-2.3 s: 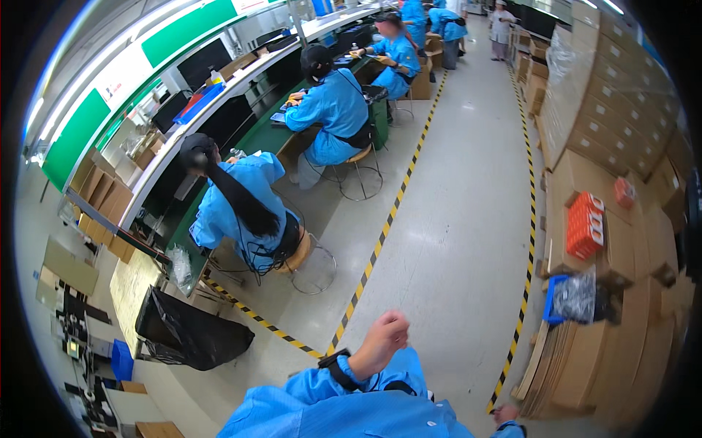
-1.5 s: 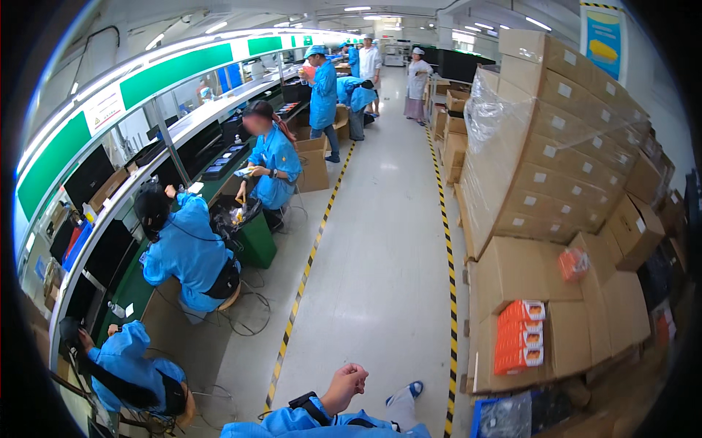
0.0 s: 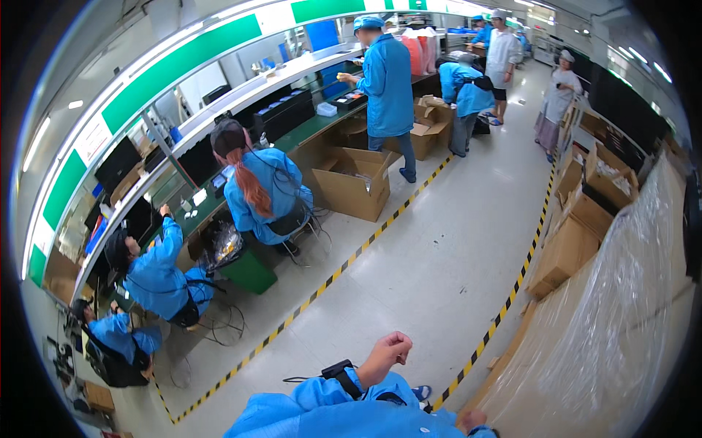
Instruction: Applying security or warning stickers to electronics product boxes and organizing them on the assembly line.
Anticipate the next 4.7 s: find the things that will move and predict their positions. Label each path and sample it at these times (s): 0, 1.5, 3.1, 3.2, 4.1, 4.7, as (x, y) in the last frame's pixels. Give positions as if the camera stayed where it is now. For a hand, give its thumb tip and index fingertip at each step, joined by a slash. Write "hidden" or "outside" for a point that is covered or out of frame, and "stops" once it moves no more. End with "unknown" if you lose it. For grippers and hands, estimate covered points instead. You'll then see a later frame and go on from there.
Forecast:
left hand: (411, 346)/(410, 346) (533, 76)/(537, 73) (514, 106)/(513, 106) (514, 106)/(513, 105) (517, 88)/(515, 88) (497, 81)/(495, 81)
right hand: (471, 407)/(468, 408) (547, 228)/(545, 230) (524, 163)/(523, 166) (524, 162)/(523, 165) (537, 149)/(539, 152) (516, 106)/(516, 108)

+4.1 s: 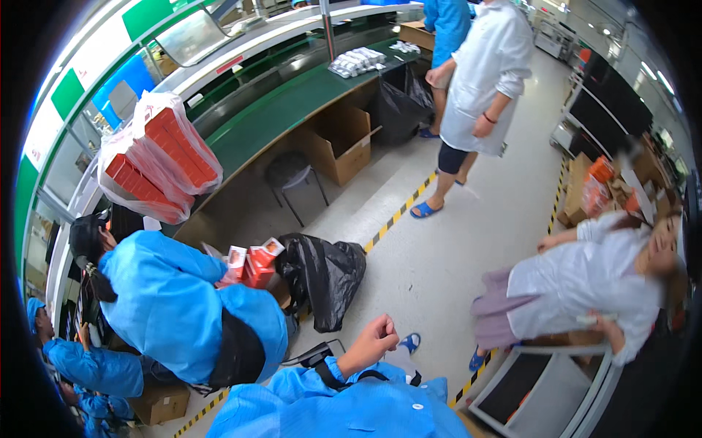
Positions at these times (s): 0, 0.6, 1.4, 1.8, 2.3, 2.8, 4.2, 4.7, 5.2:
large clear plastic bag: (175, 142) (175, 142) (175, 142) (175, 142) (175, 142) (175, 142) (173, 115) (165, 113) (153, 129)
left hand: (399, 337)/(391, 335) (365, 228)/(358, 228) (327, 248)/(323, 250) (338, 219)/(336, 221) (377, 223)/(379, 222) (390, 230)/(392, 231) (182, 115)/(169, 120) (175, 122)/(171, 123) (143, 144)/(140, 145)
right hand: (426, 399)/(426, 403) (446, 250)/(445, 252) (340, 215)/(342, 218) (345, 218)/(346, 221) (316, 235)/(316, 227) (369, 217)/(373, 215) (235, 101)/(232, 105) (163, 93)/(164, 96) (151, 111)/(151, 114)

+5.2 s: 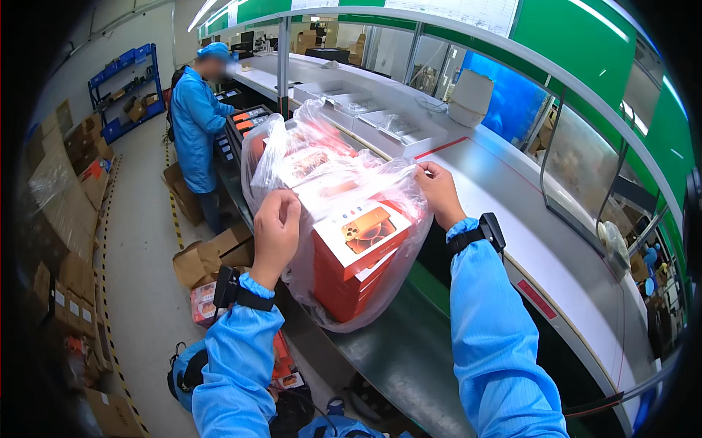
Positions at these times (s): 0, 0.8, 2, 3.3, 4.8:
large clear plastic bag: (353, 208) (349, 196) (360, 271) (429, 303) (429, 303)
left hand: (298, 208)/(297, 202) (291, 197)/(294, 203) (363, 222)/(335, 189) (413, 350)/(408, 333) (358, 415)/(360, 415)
right hand: (416, 168)/(412, 171) (385, 166)/(382, 167) (374, 213)/(378, 218) (402, 428)/(399, 427) outside

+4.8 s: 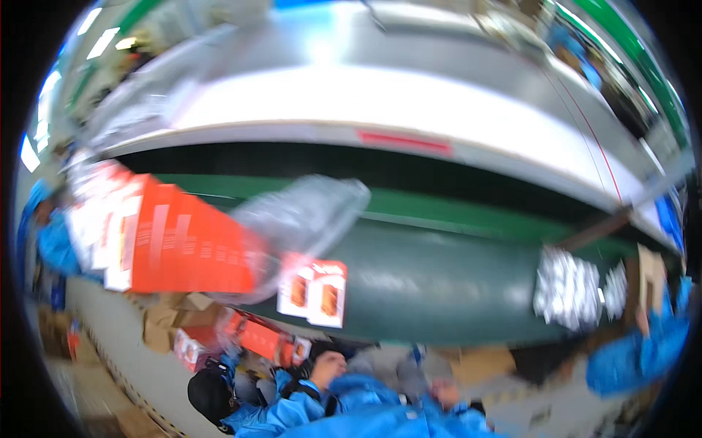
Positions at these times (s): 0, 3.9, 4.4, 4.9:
right hand: (432, 378)/(431, 384) (464, 375)/(460, 374) (473, 387)/(472, 386) (461, 374)/(461, 373)

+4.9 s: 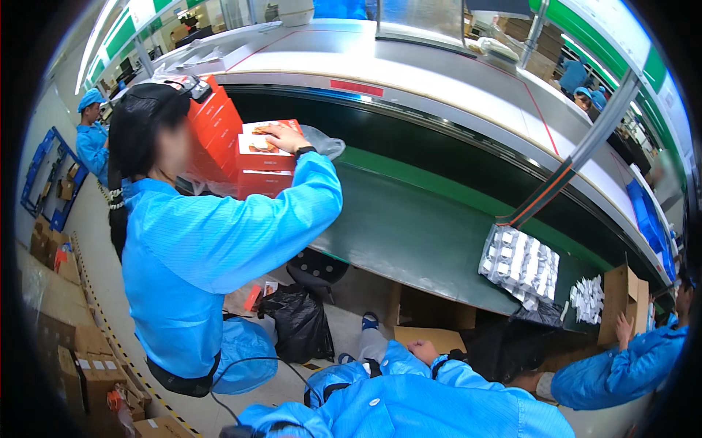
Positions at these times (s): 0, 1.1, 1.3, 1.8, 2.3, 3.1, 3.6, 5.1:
right hand: (408, 347)/(408, 348) (405, 268)/(403, 270) (407, 266)/(405, 269) (412, 266)/(409, 269) (412, 266)/(408, 269) (395, 251)/(392, 256) (322, 187)/(319, 190) (394, 266)/(390, 271)

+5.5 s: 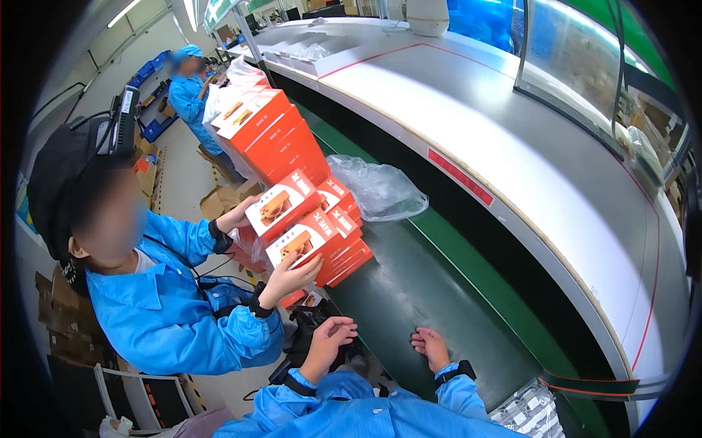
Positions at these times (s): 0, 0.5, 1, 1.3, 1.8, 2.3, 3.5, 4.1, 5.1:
white tray of sticker packets: (313, 56) (313, 56) (313, 56) (329, 52) (329, 61) (337, 57) (328, 53) stops
left hand: (347, 327)/(352, 322) (394, 272)/(396, 267) (341, 41)/(336, 36) (306, 56)/(289, 56) (318, 72)/(298, 73) (329, 71)/(312, 74) (346, 46)/(329, 43) (259, 45)/(262, 43) (283, 55)/(283, 56)
right hand: (423, 331)/(417, 329) (405, 167)/(398, 163) (418, 119)/(417, 116) (429, 118)/(428, 120) (431, 121)/(430, 121) (435, 120)/(434, 121) (436, 118)/(436, 121) (422, 127)/(430, 114) (417, 151)/(426, 122)

